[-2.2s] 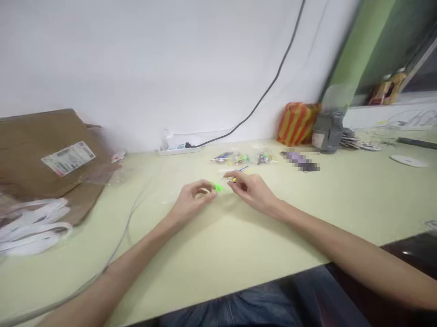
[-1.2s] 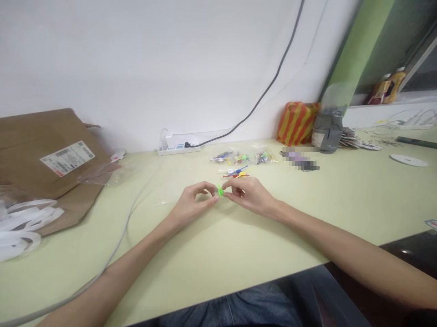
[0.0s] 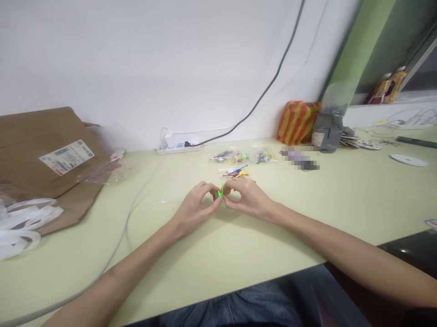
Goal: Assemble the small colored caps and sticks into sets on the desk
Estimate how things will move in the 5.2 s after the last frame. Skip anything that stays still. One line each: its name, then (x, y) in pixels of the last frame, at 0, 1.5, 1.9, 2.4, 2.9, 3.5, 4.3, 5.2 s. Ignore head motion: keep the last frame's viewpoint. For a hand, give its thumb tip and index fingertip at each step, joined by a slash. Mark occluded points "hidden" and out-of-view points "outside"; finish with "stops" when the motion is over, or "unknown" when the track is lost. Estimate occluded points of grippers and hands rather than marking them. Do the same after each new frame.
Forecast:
green round cap: (221, 193) (221, 199) (222, 201) (216, 194) (214, 200) (215, 199) (213, 198) (213, 195)
green plastic stick: (222, 192) (224, 192) (225, 194) (231, 190) (223, 194) (230, 199) (223, 194) (222, 198)
left hand: (222, 198)/(221, 199) (221, 208)/(218, 208) (221, 210)/(217, 212) (218, 198)/(221, 194) (218, 203)/(217, 200) (216, 202)/(220, 195) (215, 200)/(212, 199) (214, 198)/(216, 197)
right hand: (227, 198)/(227, 198) (224, 210)/(229, 204) (224, 211)/(230, 205) (227, 198)/(227, 196) (229, 197)/(224, 183) (229, 195)/(224, 200) (230, 193)/(228, 196) (230, 195)/(224, 197)

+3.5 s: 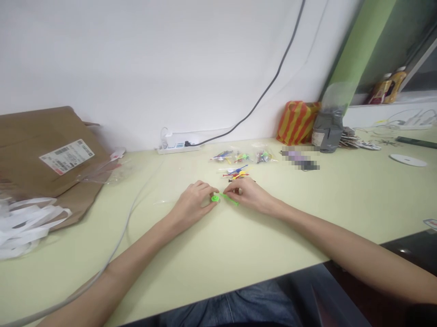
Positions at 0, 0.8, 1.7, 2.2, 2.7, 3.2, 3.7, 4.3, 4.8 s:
green plastic stick: (230, 199) (223, 194) (222, 198) (219, 200) (221, 200) (221, 200) (221, 201) stops
black round cap: hidden hidden hidden hidden (241, 181) (229, 185) (214, 189) (203, 185) (206, 185)
black plastic stick: (248, 181) (248, 181) (248, 181) (248, 181) (235, 181) (224, 184) (209, 184) (205, 183) hidden
left hand: (216, 201)/(220, 195) (215, 199)/(212, 198) (214, 198)/(216, 196) (213, 197)/(215, 195) (213, 197)/(217, 189) (211, 192)/(217, 184) (220, 194)/(220, 193) (210, 186)/(210, 190) (213, 188)/(213, 192)
right hand: (229, 195)/(224, 199) (230, 193)/(228, 196) (230, 194)/(224, 196) (230, 195)/(219, 197) (244, 176)/(242, 179) (235, 187)/(235, 188) (225, 188)/(223, 193) (230, 193)/(220, 189) (232, 191)/(222, 190)

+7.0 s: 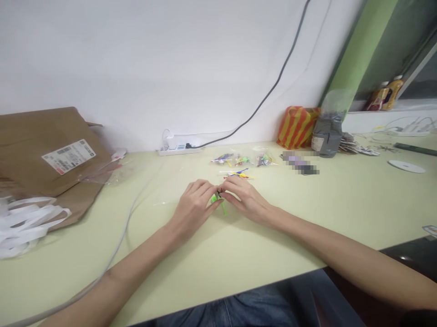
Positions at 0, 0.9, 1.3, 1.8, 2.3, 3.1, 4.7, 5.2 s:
black round cap: (218, 193) (216, 198) (208, 192) (209, 192) (209, 192) (209, 192) (212, 192) (208, 192)
black plastic stick: (219, 193) (234, 191) (231, 199) (227, 198) (227, 192) (228, 199) (224, 205) (224, 205)
left hand: (221, 199)/(221, 194) (218, 198)/(218, 204) (213, 192)/(210, 196) stops
right hand: (223, 193)/(218, 196) (228, 190)/(234, 192) (230, 188)/(228, 190) (233, 200)/(233, 202) (233, 194)/(233, 197) (229, 198)/(229, 201) unknown

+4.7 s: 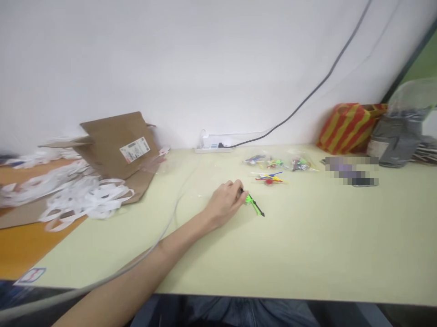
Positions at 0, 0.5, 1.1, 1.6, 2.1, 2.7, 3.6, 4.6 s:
yellow round cap: (277, 180) (277, 180) (277, 180) (277, 180) (277, 180) (277, 180) (274, 178) (253, 191)
yellow plastic stick: (276, 180) (276, 180) hidden hidden hidden hidden (266, 177) (251, 190)
left hand: (244, 193)/(239, 196) (243, 193)/(239, 195) (244, 194)/(241, 189) (249, 198)/(239, 190) (230, 188)/(236, 180) (230, 185)/(235, 181) (231, 188)/(238, 179) (247, 197)/(249, 196)

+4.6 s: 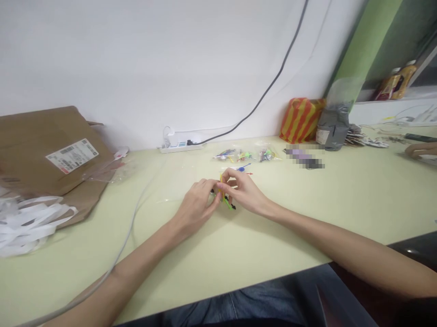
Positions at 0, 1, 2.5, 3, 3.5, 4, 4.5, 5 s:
yellow plastic stick: (222, 186) (235, 183) (234, 192) (233, 200) (233, 202) (230, 199) stops
left hand: (221, 194)/(222, 193) (215, 188)/(215, 190) (217, 189)/(216, 190) (217, 190)/(216, 190) (222, 195)/(222, 198) (225, 198)/(226, 202) (219, 191)/(219, 196) (224, 199)/(216, 192)
right hand: (218, 186)/(225, 187) (230, 184)/(237, 188) (240, 191)/(239, 193) (234, 191)/(232, 196) (233, 191)/(229, 196) (232, 191)/(227, 196) (232, 192)/(229, 197) (223, 188)/(222, 191)

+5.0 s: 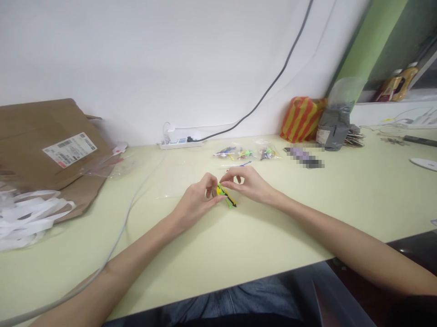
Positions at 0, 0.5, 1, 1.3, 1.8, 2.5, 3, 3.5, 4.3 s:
yellow round cap: (219, 191) (217, 190) (219, 186) (219, 190) (220, 204) (223, 201) stops
left hand: (224, 196)/(216, 189) (223, 195)/(205, 197) (223, 192)/(213, 197) (206, 177)/(205, 188) (208, 178)/(209, 181) (207, 177)/(208, 180) (219, 193)/(214, 180) (224, 206)/(218, 180) (215, 194)/(218, 178)
right hand: (223, 185)/(221, 188) (217, 188)/(220, 192) (220, 184)/(220, 188) (222, 191)/(222, 192) (221, 203)/(222, 204) (230, 180)/(226, 182) (234, 193)/(227, 189) stops

